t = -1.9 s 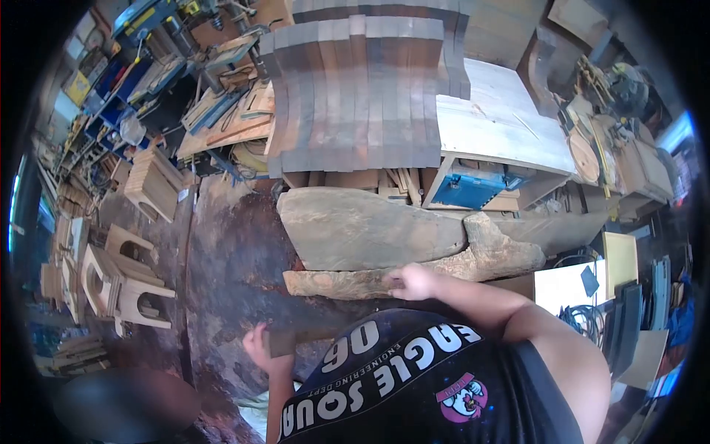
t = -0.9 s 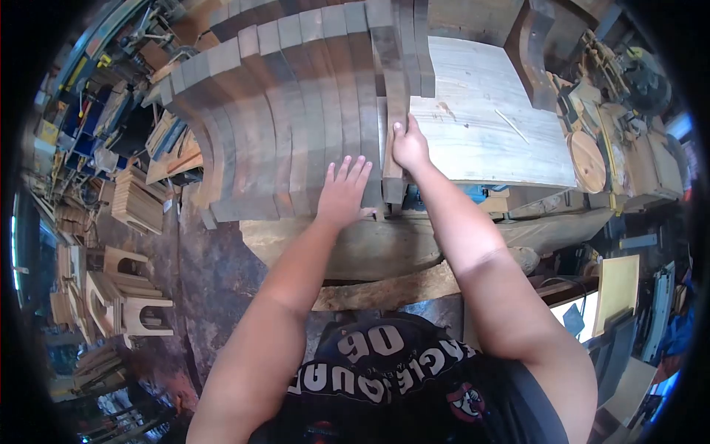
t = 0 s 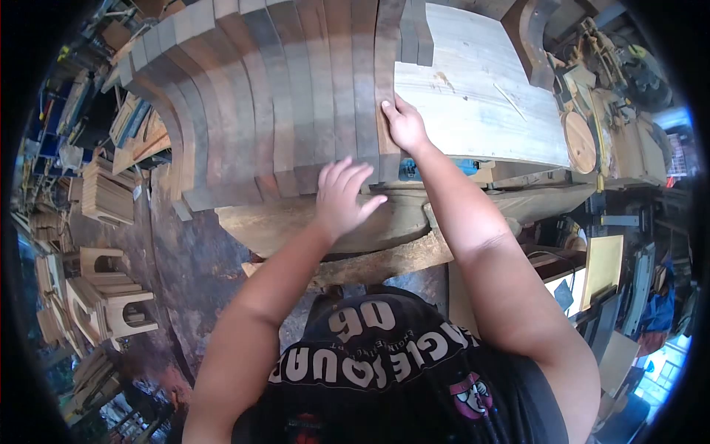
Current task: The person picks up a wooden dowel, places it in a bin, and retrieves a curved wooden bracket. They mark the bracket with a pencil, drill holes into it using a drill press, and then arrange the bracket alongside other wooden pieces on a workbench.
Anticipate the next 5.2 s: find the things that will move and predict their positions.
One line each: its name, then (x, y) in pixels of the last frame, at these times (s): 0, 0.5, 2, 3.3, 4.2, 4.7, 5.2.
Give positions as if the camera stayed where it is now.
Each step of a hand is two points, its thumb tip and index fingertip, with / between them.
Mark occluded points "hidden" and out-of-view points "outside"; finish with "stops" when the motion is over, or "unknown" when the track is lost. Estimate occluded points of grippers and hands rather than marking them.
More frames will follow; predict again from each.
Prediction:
left hand: (382, 199)/(366, 162) (375, 173)/(379, 181) (355, 174)/(360, 183) (337, 183)/(347, 185) (315, 187)/(324, 187) stops
right hand: (386, 102)/(385, 92) (380, 111)/(385, 96) (378, 115)/(388, 95) (354, 134)/(380, 96) stops

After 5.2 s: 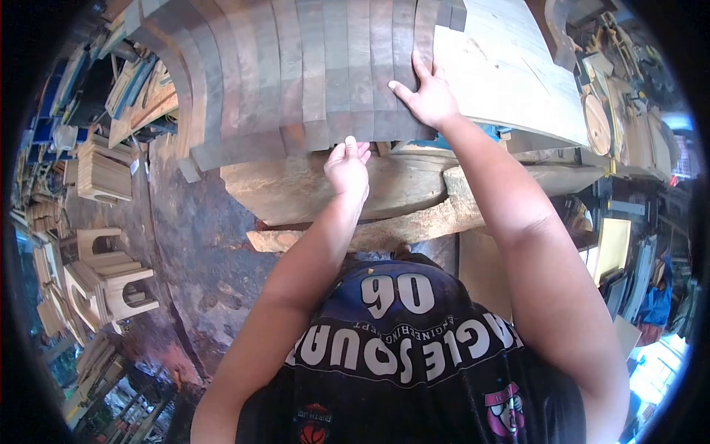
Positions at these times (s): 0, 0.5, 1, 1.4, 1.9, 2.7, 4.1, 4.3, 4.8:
left hand: (348, 136)/(356, 139) (344, 143)/(349, 142) (342, 129)/(345, 128) (343, 134)/(345, 134) (344, 132)/(346, 134) (310, 141)/(320, 143) (295, 148)/(308, 145) (296, 147)/(310, 146) (308, 139)/(321, 144)
right hand: (392, 85)/(419, 52) (389, 86)/(400, 49) (344, 124)/(333, 80) (346, 129)/(334, 91) stops

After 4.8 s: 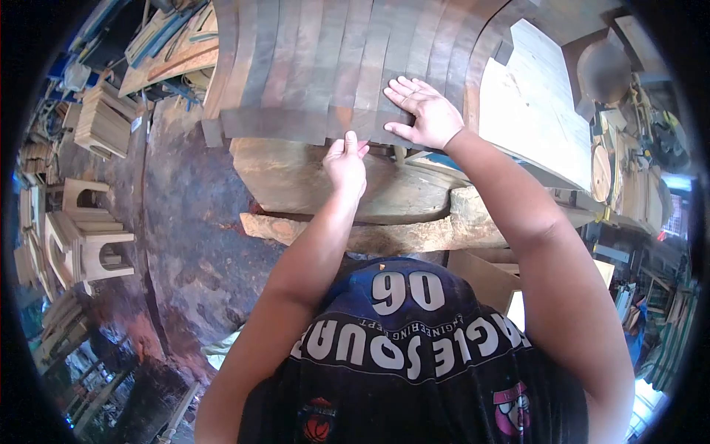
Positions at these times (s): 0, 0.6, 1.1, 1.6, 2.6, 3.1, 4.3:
left hand: (348, 130)/(359, 139) (338, 134)/(350, 136) (340, 130)/(350, 134) (338, 111)/(345, 116) (346, 98)/(347, 112) (319, 136)/(328, 137) (323, 126)/(323, 132)

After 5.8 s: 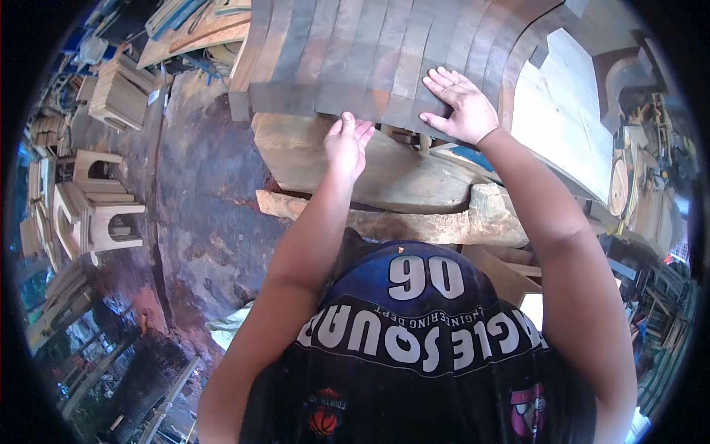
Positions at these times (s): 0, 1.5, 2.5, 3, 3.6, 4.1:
left hand: (345, 110)/(354, 112) (294, 121)/(306, 122) (311, 108)/(320, 114) (309, 112)/(319, 113) (311, 110)/(320, 111) (314, 107)/(322, 110)
right hand: (427, 113)/(427, 78) (427, 112)/(427, 78) (426, 112)/(426, 78) (426, 116)/(428, 79) (427, 115)/(427, 80) (393, 76)/(399, 68)

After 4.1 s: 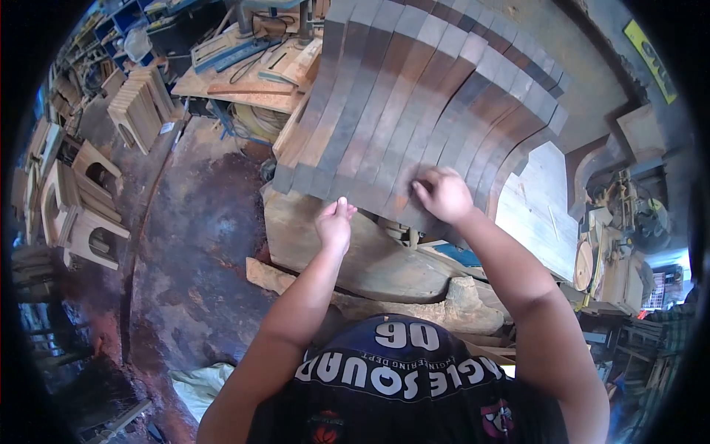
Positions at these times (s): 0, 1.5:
right hand: (416, 186)/(421, 180) (349, 181)/(352, 148)

